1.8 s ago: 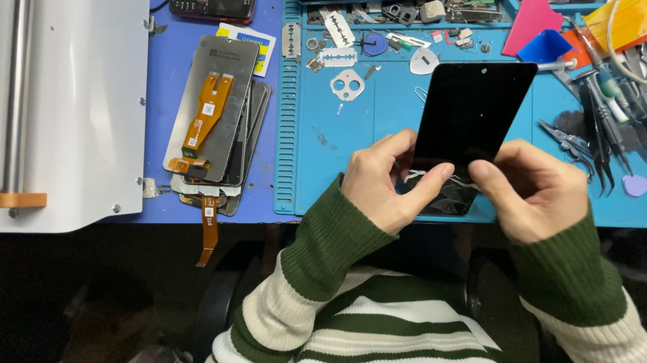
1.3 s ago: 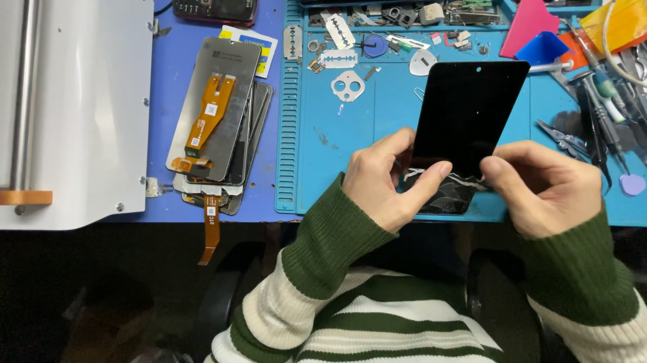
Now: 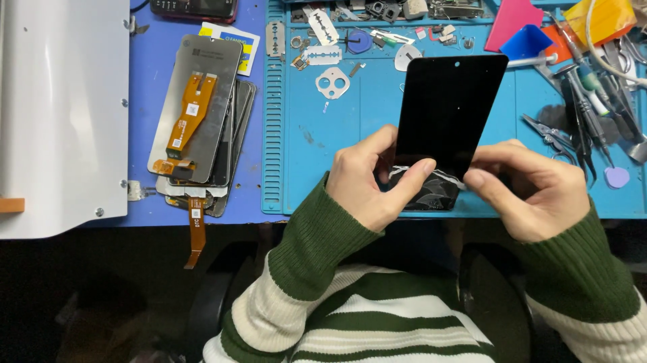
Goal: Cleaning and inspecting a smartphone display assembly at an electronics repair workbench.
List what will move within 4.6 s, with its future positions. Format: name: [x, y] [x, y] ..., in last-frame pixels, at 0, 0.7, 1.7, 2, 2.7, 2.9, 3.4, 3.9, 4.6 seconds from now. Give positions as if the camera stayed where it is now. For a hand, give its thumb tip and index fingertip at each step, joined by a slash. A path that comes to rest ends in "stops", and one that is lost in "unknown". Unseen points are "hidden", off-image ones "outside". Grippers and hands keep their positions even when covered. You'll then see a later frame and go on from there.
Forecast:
right hand: [469, 173]/[463, 156] [440, 167]/[454, 147] [440, 177]/[454, 157] [453, 173]/[460, 157] [450, 180]/[455, 155] [452, 186]/[461, 146] [463, 175]/[463, 150] [459, 173]/[458, 156] [438, 171]/[456, 146]

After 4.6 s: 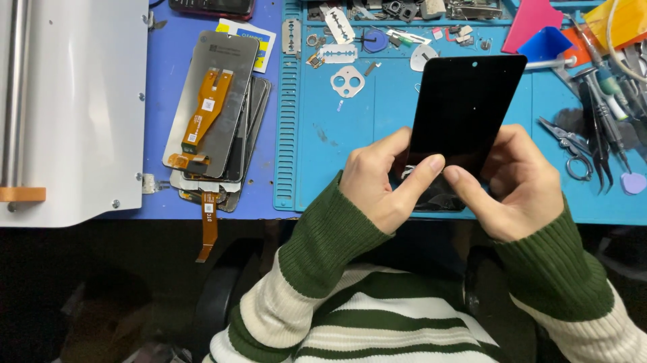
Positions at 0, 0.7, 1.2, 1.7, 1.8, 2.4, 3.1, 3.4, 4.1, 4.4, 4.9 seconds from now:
left hand: [440, 160]/[417, 173] [430, 154]/[400, 177] [429, 154]/[396, 177] [434, 160]/[399, 175] [438, 166]/[410, 171] [437, 171]/[413, 175] [435, 161]/[401, 176] [428, 179]/[411, 172] [444, 195]/[424, 172] [422, 163]/[420, 162] [434, 175]/[431, 157]
right hand: [451, 171]/[470, 147] [440, 187]/[466, 147] [439, 181]/[460, 132] [444, 183]/[458, 136] [461, 168]/[471, 145] [536, 73]/[527, 63] [452, 160]/[459, 132] [453, 164]/[463, 138] [453, 168]/[464, 141] [449, 167]/[462, 142] [433, 171]/[464, 118]

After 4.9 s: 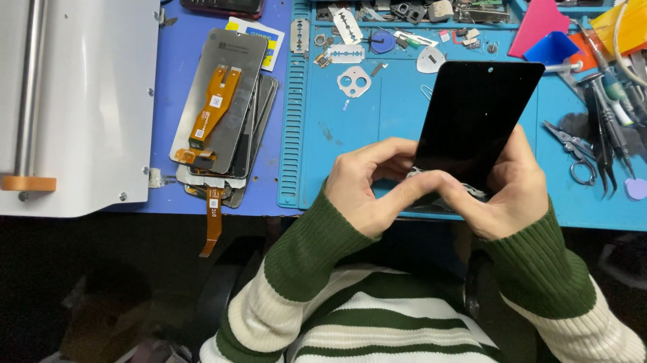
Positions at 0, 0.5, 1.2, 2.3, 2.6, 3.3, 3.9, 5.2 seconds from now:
left hand: [438, 177]/[435, 159] [417, 175]/[430, 144] [428, 174]/[435, 150] [413, 176]/[431, 145] [416, 163]/[427, 157] [419, 173]/[431, 147] [413, 175]/[429, 145] [428, 174]/[430, 159]
right hand: [436, 174]/[469, 122] [433, 164]/[470, 106] [431, 171]/[472, 96] [425, 164]/[467, 96] [426, 178]/[466, 99] [440, 172]/[465, 124] [443, 173]/[462, 132] [444, 179]/[453, 136]

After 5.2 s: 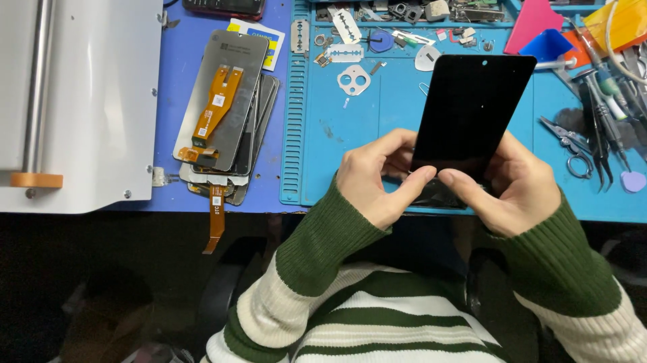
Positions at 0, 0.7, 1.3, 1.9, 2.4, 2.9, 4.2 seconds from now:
black smartphone display assembly: [464, 125] [466, 127] [466, 126] [456, 141] [458, 144] [461, 125] [465, 128]
right hand: [445, 176]/[453, 134] [452, 188]/[454, 148] [465, 183]/[472, 153] [462, 177]/[461, 164] [468, 190]/[463, 170] [471, 185]/[470, 169] [475, 189]/[479, 163]

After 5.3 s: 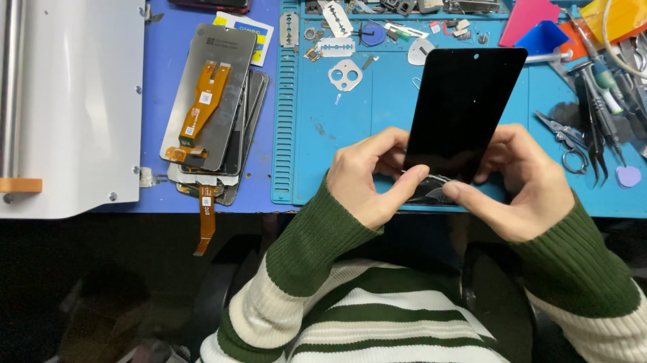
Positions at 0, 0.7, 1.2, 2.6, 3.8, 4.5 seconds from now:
left hand: [423, 168]/[420, 158] [422, 169]/[421, 155] [423, 168]/[420, 155] [411, 163]/[421, 153] [411, 181]/[416, 144] [403, 172]/[412, 144]
right hand: [449, 189]/[471, 147] [440, 177]/[466, 139] [441, 183]/[465, 144] [423, 182]/[454, 123] [430, 183]/[451, 130] [424, 179]/[443, 99]

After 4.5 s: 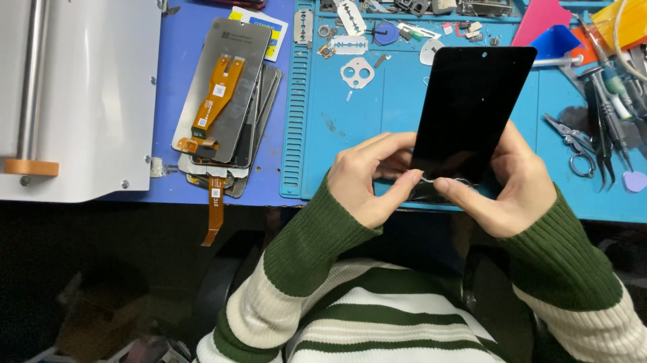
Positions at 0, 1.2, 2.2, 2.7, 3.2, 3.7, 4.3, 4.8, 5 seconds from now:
left hand: [417, 172]/[427, 144] [424, 175]/[432, 139] [413, 176]/[429, 143] [417, 173]/[429, 144] [424, 165]/[433, 146] [428, 175]/[435, 139] [428, 172]/[431, 134] [432, 163]/[430, 161] [452, 152]/[423, 155]
right hand: [437, 179]/[459, 101] [429, 170]/[474, 105] [436, 173]/[461, 123] [431, 190]/[462, 124] [432, 184]/[467, 110] [435, 181]/[468, 96] [440, 181]/[468, 97] [482, 168]/[485, 158] [462, 173]/[471, 162]

